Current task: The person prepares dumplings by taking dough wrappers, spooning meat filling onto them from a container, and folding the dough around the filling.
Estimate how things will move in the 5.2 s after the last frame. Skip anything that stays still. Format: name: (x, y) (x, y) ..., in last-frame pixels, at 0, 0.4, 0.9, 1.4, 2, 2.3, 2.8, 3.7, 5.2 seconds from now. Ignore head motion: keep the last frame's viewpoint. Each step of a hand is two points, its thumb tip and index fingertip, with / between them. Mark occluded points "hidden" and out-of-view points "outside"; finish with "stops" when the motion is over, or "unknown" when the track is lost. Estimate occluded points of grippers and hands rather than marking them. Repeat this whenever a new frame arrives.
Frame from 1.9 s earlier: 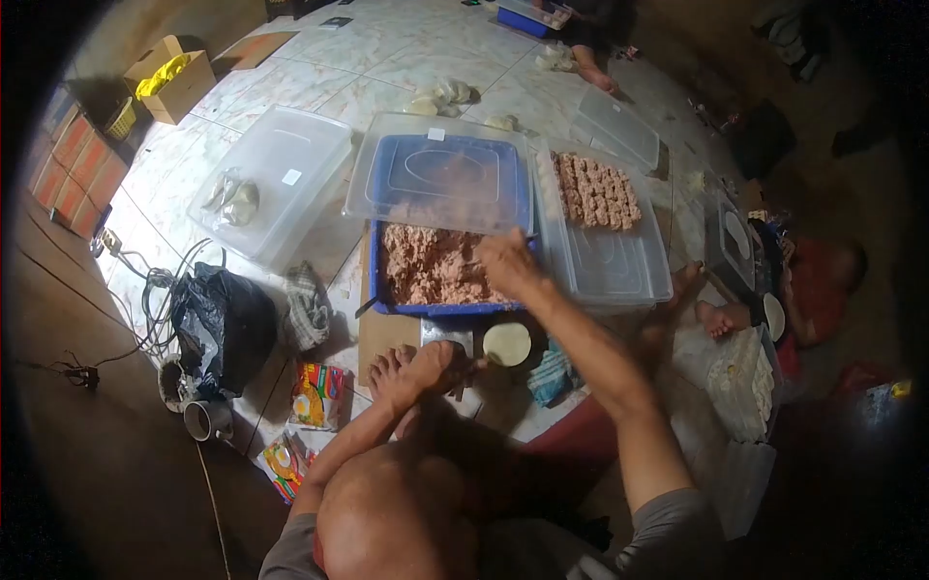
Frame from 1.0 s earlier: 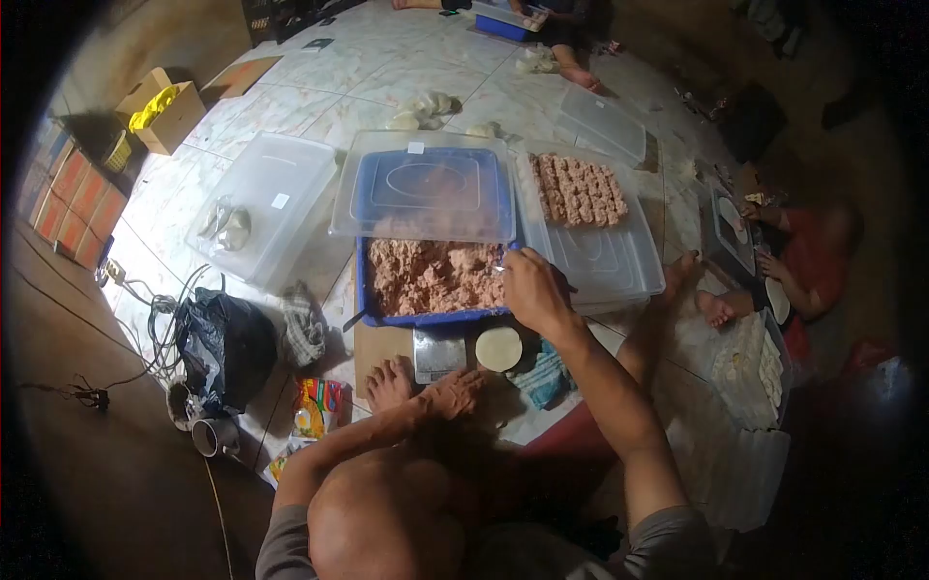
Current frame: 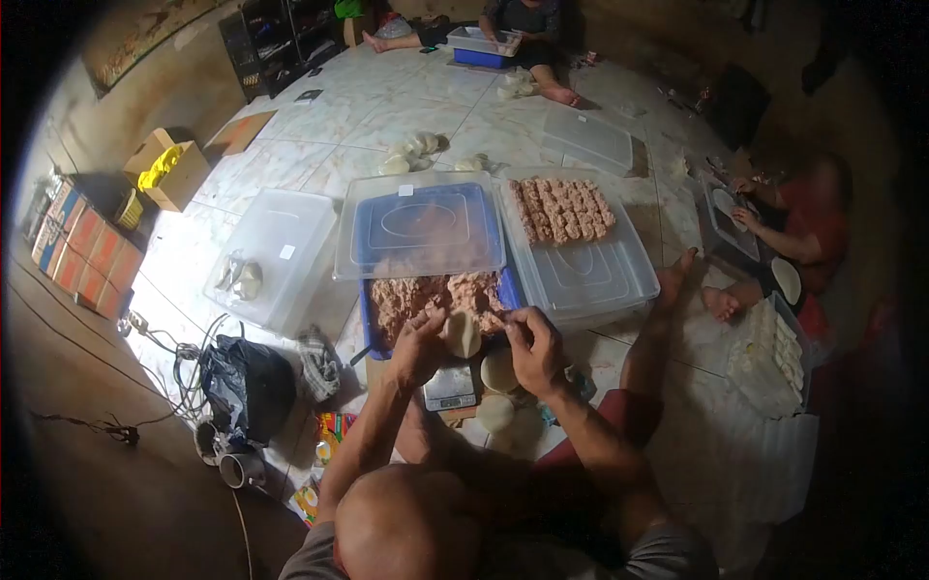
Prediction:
metal fork: (496, 319) (475, 335) (461, 346) (458, 354) (462, 360) (467, 364) (460, 356) (469, 351) (461, 378)
round dumpling wrapper: (462, 333) (453, 314) (429, 345) (431, 345) (424, 349) (432, 351) (435, 352) (442, 334) (401, 327)
left hand: (446, 313)/(451, 313) (396, 301)/(448, 288) (381, 314)/(434, 298) (410, 321)/(437, 321) (391, 321)/(436, 319) (398, 326)/(443, 325) (406, 331)/(445, 334) (386, 326)/(430, 314) (345, 326)/(395, 296)
right hand: (512, 324)/(511, 318) (489, 345)/(490, 344) (488, 362)/(475, 347) (490, 375)/(476, 358) (497, 372)/(491, 367) (497, 375)/(491, 369) (493, 377)/(486, 372) (501, 371)/(494, 359) (479, 390)/(479, 384)

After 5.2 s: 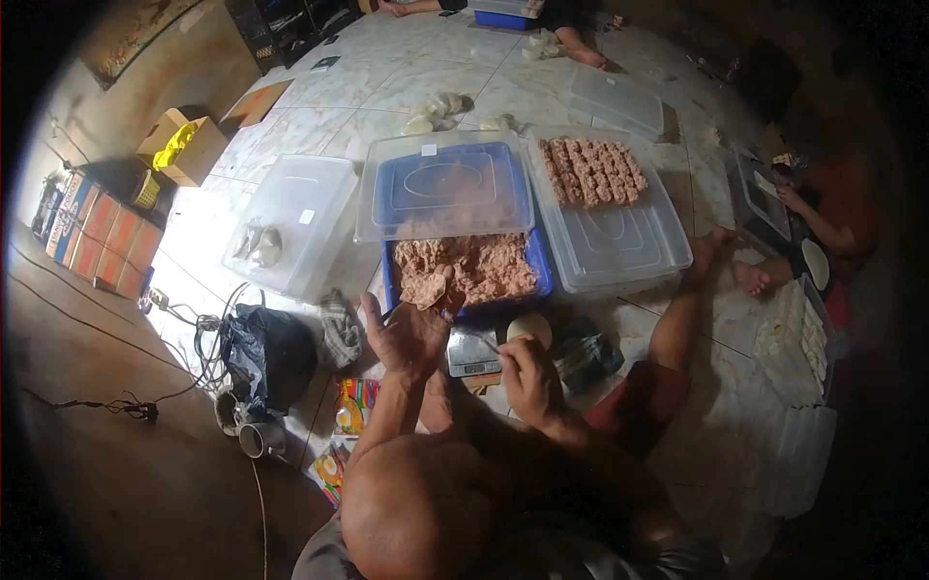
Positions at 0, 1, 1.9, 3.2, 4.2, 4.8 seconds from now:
metal fork: (486, 345) (536, 296) (526, 325) (503, 349) (500, 343) (512, 328)
round dumpling wrapper: (424, 290) (480, 326) (465, 307) (473, 317) (478, 332) (480, 332)
left hand: (364, 290)/(417, 258) (498, 341)/(494, 314) (501, 330)/(481, 311) (512, 338)/(486, 312) (502, 344)/(490, 323) (498, 341)/(492, 321)
right hand: (504, 358)/(505, 352) (544, 304)/(537, 298) (532, 350)/(527, 352) (513, 366)/(511, 364) (527, 351)/(524, 349) (542, 349)/(541, 343)

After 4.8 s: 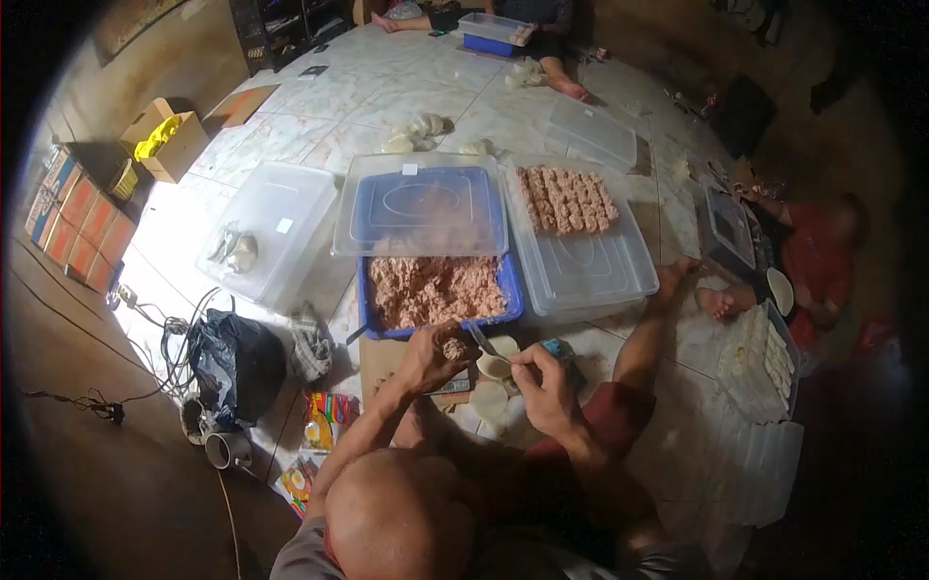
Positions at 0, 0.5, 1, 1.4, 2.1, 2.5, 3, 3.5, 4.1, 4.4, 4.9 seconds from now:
metal fork: (486, 347) (513, 304) (499, 303) (486, 333) (475, 345) (470, 343) (461, 290) (487, 299) stops
round dumpling wrapper: (454, 349) (428, 349) (412, 343) (434, 332) (447, 331) (448, 334) (428, 331) (639, 253) (616, 226) stops
left hand: (472, 359)/(466, 339) (452, 365)/(440, 337) (439, 354)/(428, 345) (451, 339)/(445, 322) (465, 343)/(452, 320) (466, 348)/(453, 314) (460, 354)/(439, 314) (493, 366)/(488, 361) (515, 375)/(508, 368) (518, 377)/(513, 369) (446, 310)/(494, 320)
right hand: (517, 366)/(516, 361) (538, 317)/(538, 312) (518, 306)/(517, 304) (504, 335)/(507, 336) (499, 349)/(499, 349) (496, 351)/(496, 349) (479, 304)/(482, 283) (631, 254)/(637, 247) (616, 237)/(618, 204) (622, 233)/(630, 199) (577, 354)/(580, 346)

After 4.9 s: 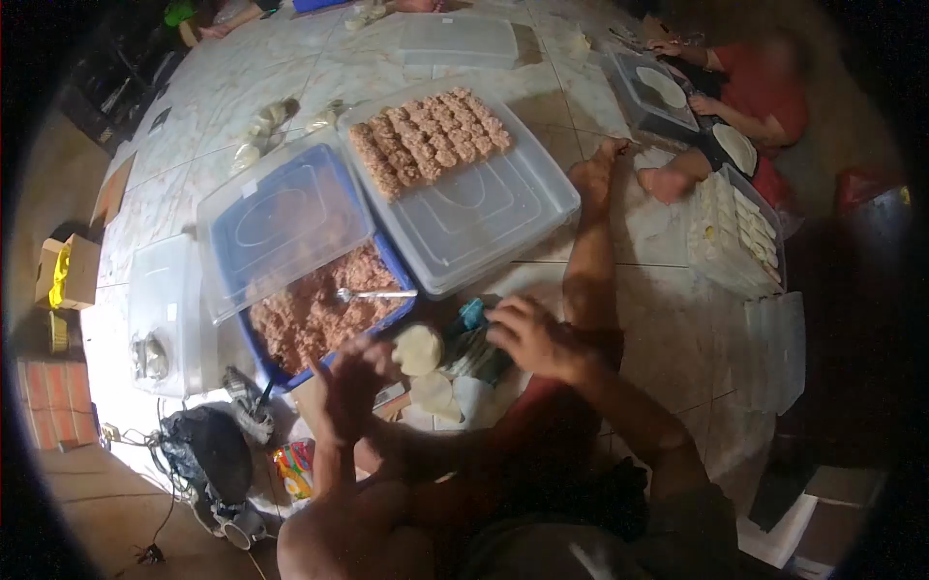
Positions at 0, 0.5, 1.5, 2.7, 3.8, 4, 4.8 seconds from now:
round dumpling wrapper: hidden hidden hidden (416, 349) (416, 349) (414, 352) (396, 405)
teal striped cloth: (476, 341) (355, 370) (274, 358) (471, 352) (398, 448) stops
left hand: (308, 363)/(370, 341) (276, 324)/(349, 273) (352, 382)/(298, 275) (438, 414)/(440, 399) (359, 399)/(364, 391) (366, 401)/(372, 390) (371, 413)/(352, 399)
right hand: (491, 333)/(495, 318) (380, 390)/(402, 357) (295, 325)/(274, 297) (486, 323)/(506, 308) (402, 336)/(425, 350) (404, 334)/(439, 332) (329, 282)/(330, 282)

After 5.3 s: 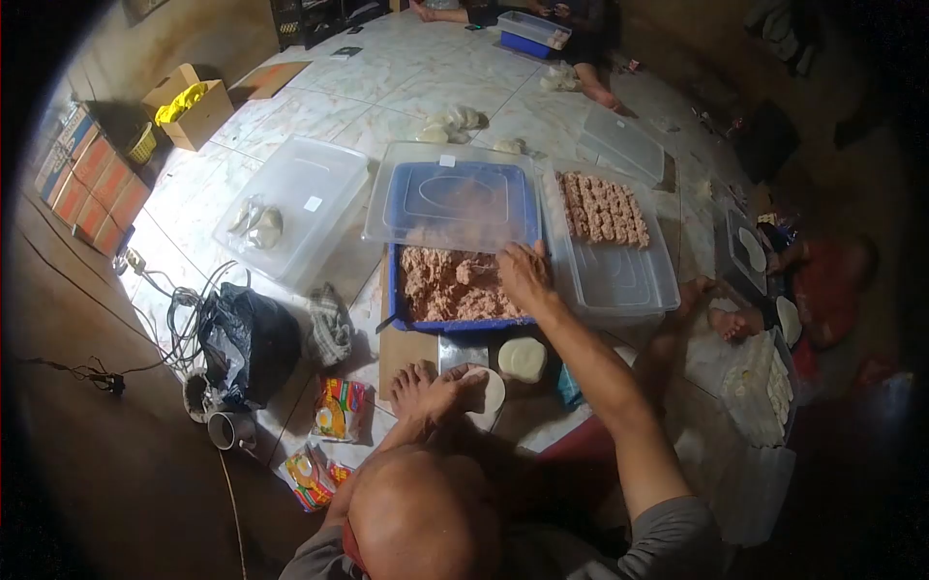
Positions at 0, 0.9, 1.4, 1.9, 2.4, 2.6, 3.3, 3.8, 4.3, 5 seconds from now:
metal fork: hidden (486, 348) (476, 360) (478, 381) (477, 301) (455, 309) (507, 339) (499, 364) (496, 363) (491, 360)
round dumpling wrapper: (485, 390) (476, 327) (449, 336) (456, 364) (439, 385) (449, 389) (471, 348) (467, 361) (459, 379) (465, 342)
left hand: (469, 375)/(447, 361) (420, 291)/(484, 289) (400, 304)/(454, 296) (406, 328)/(462, 327) (415, 350)/(454, 358) (428, 356)/(460, 367) (436, 300)/(496, 323) (441, 318)/(485, 332) (440, 348)/(471, 365) (423, 314)/(474, 315)
right hand: (505, 262)/(501, 261) (513, 363)/(504, 346) (519, 374)/(508, 365) (514, 391)/(501, 383) (513, 301)/(505, 296) (473, 300)/(468, 304) (549, 349)/(526, 343) (532, 379)/(522, 363) (488, 300)/(486, 302) (525, 388)/(517, 379)

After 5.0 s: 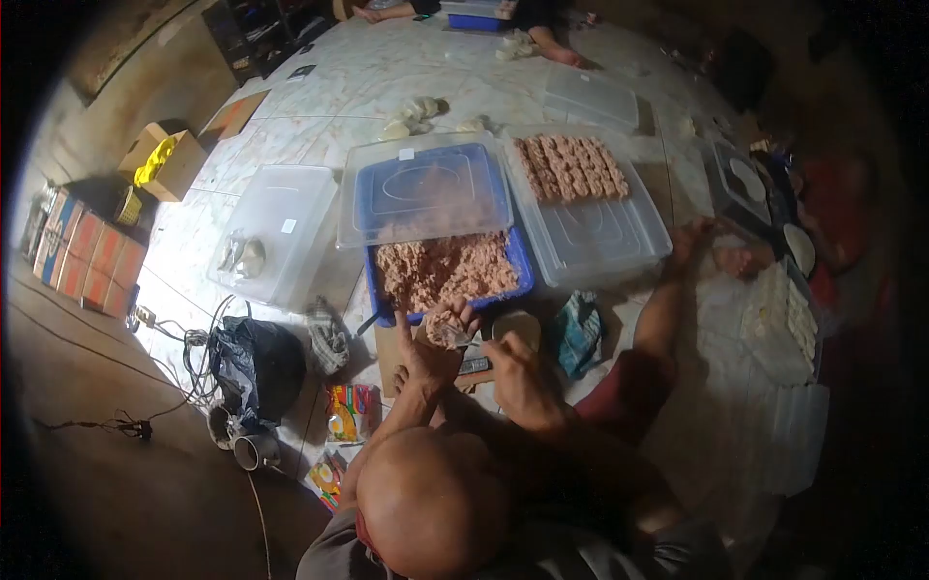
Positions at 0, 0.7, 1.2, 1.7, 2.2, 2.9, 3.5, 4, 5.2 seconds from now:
metal fork: (467, 342) (508, 318) (502, 296) (517, 322) (515, 336) (501, 341) (508, 337) (476, 344) (486, 323)
round dumpling wrapper: (447, 328) (456, 336) (465, 337) (455, 321) (444, 317) (459, 318) (437, 312) (454, 335) (449, 318)
left hand: (397, 308)/(447, 299) (426, 302)/(467, 304) (487, 345)/(487, 327) (502, 337)/(467, 311) (489, 329)/(461, 316) (491, 329)/(469, 306) (477, 328)/(448, 304) (479, 347)/(463, 317) (469, 329)/(459, 319)
right hand: (503, 365)/(493, 357) (510, 345)/(515, 324) (516, 314)/(513, 311) (531, 344)/(525, 341) (525, 361)/(524, 363) (515, 352)/(515, 353) (516, 361)/(511, 357) (518, 343)/(506, 337) (516, 324)/(516, 321)

